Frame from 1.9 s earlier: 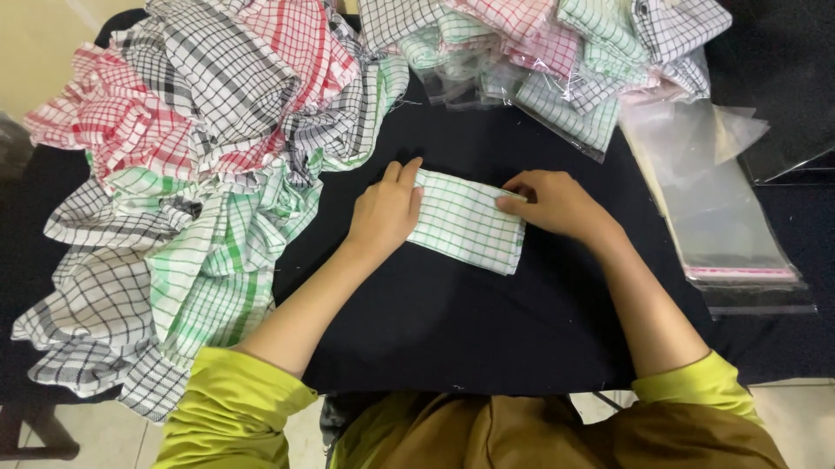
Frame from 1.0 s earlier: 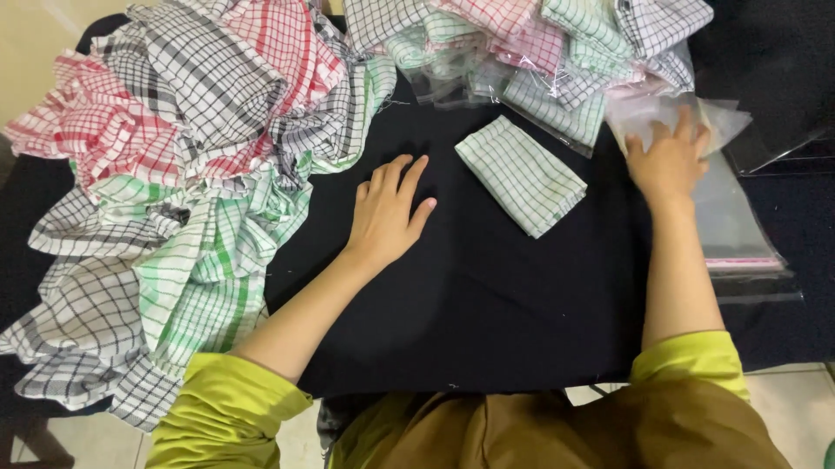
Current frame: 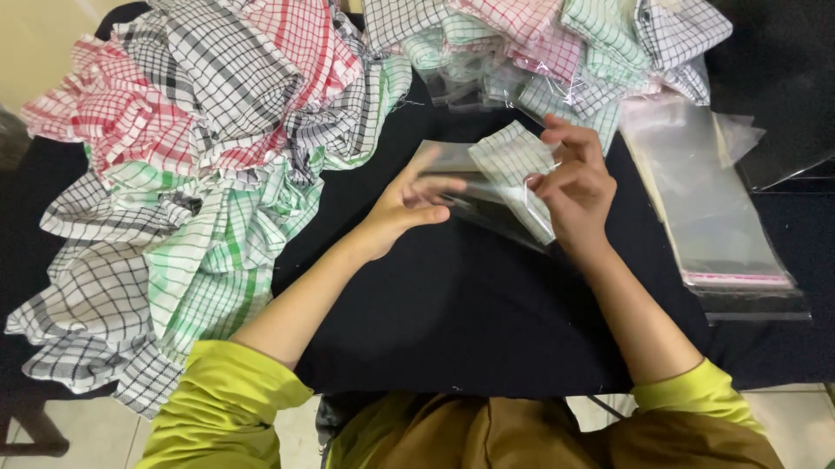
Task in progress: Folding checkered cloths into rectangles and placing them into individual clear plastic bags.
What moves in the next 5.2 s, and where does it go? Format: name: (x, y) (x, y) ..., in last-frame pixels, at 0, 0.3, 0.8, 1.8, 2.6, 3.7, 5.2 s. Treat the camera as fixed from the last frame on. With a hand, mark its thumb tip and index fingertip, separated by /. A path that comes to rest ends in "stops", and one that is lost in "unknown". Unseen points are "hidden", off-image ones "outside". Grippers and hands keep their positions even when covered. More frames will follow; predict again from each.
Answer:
folded green checkered cloth: (519, 176) (519, 176) (516, 180) (482, 192) (475, 200) (444, 172) (423, 164)
clear plastic bag: (485, 191) (473, 200) (435, 172) (376, 129) (391, 146) (382, 135) (428, 169)
left hand: (446, 215)/(435, 147) (450, 191)/(445, 180) (424, 166)/(414, 154) (371, 138)/(377, 128) (392, 151)/(397, 130) (408, 154)/(399, 130) (470, 235)/(457, 189)
right hand: (528, 171)/(533, 192) (548, 144)/(529, 133) (528, 151)/(544, 124) (494, 183)/(484, 171) (498, 171)/(476, 173) (488, 199)/(471, 197) (472, 198)/(459, 190)

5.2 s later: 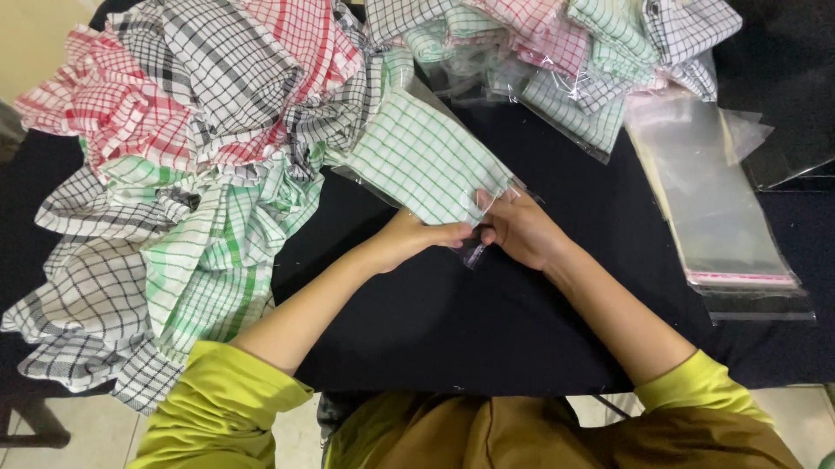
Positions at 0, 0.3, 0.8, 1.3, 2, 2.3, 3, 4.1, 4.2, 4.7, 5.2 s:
folded green checkered cloth: (425, 159) (404, 143) (522, 167) (725, 18) stops
clear plastic bag: (431, 164) (417, 155) (522, 157) (724, 20) stops
red checkered cloth: (305, 42) (305, 42) (305, 42) (305, 42) (305, 42) (305, 42) (221, 47) (412, 191) (415, 170) (435, 101) (454, 120)
black checkered cloth: (232, 68) (232, 68) (232, 68) (232, 68) (203, 41) (142, 51) (142, 51) (285, 116) (289, 122) (218, 94) (156, 63)
left hand: (473, 231)/(459, 184) (451, 200)/(446, 174) (451, 295)/(492, 259) (461, 257)/(487, 230) (269, 83)/(237, 64) (146, 78)/(59, 66) (173, 87)/(184, 89) (434, 211)/(443, 199) (435, 213)/(435, 187) (300, 132)/(295, 100) (251, 96)/(229, 97)
right hand: (475, 194)/(461, 186) (541, 144)/(530, 151) (564, 144)/(557, 132) (542, 142)/(547, 130) (502, 179)/(505, 151) (501, 177)/(504, 150) (502, 177)/(505, 150) (451, 220)/(432, 181) (457, 208)/(435, 183) (594, 121)/(577, 85) (705, 101)/(721, 72)

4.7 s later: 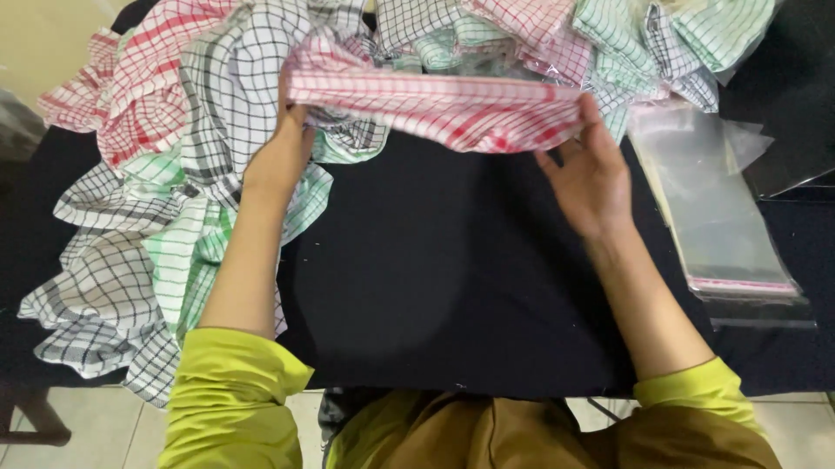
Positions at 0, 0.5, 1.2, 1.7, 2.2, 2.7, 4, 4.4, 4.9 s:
red checkered cloth: (444, 107) (461, 125) (517, 170) (533, 161) (467, 215) (470, 200) (462, 193) (468, 188) (465, 174)
black checkered cloth: (235, 98) (179, 67) (168, 102) stops
left hand: (311, 137)/(307, 106) (266, 101)/(245, 102) (422, 210)/(411, 198) (376, 136)/(382, 133) (364, 147)/(351, 149) (321, 121)/(329, 109) (415, 302)/(417, 284) (435, 294)/(433, 276) (444, 251)/(434, 229)
right hand: (596, 130)/(581, 96) (706, 114)/(722, 86) (725, 104)/(714, 91) (761, 104)/(727, 105) (570, 150)/(580, 148) (618, 126)/(625, 131) (527, 300)/(539, 264) (468, 321)/(463, 262) (551, 231)/(542, 207)

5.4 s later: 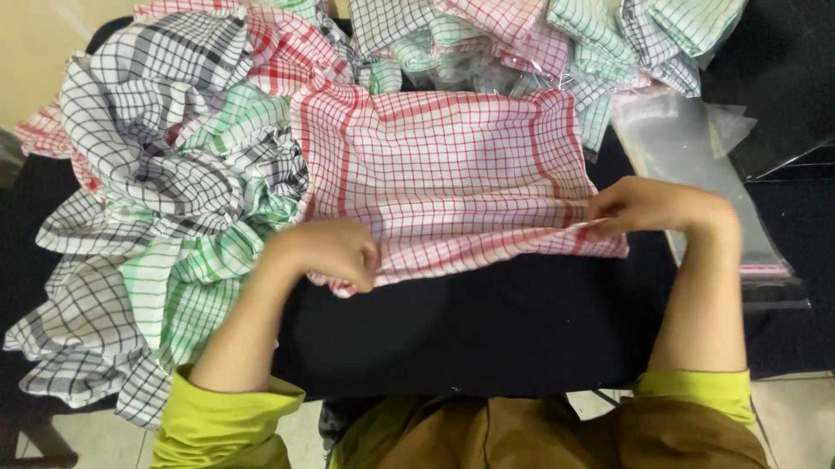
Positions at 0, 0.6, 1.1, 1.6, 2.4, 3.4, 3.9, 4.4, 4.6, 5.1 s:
red checkered cloth: (450, 182) (461, 164) (467, 176) (468, 180) (471, 163) (472, 177) (472, 175) (471, 181) stops
left hand: (361, 286)/(360, 292) (349, 199)/(322, 130) (303, 226)/(328, 163) (336, 159)/(326, 131) (369, 191)/(346, 150) (334, 180)/(329, 157) (347, 184)/(347, 161) (338, 211)/(334, 155) (330, 169)/(326, 162) (342, 147)/(312, 110)
right hand: (587, 233)/(599, 243) (590, 180)/(588, 137) (616, 237)/(585, 183) (585, 158)/(602, 143) (595, 181)/(637, 149) (606, 181)/(610, 163) (599, 175)/(611, 151) (623, 232)/(607, 168) (606, 192)/(621, 158) (584, 144)/(617, 121)

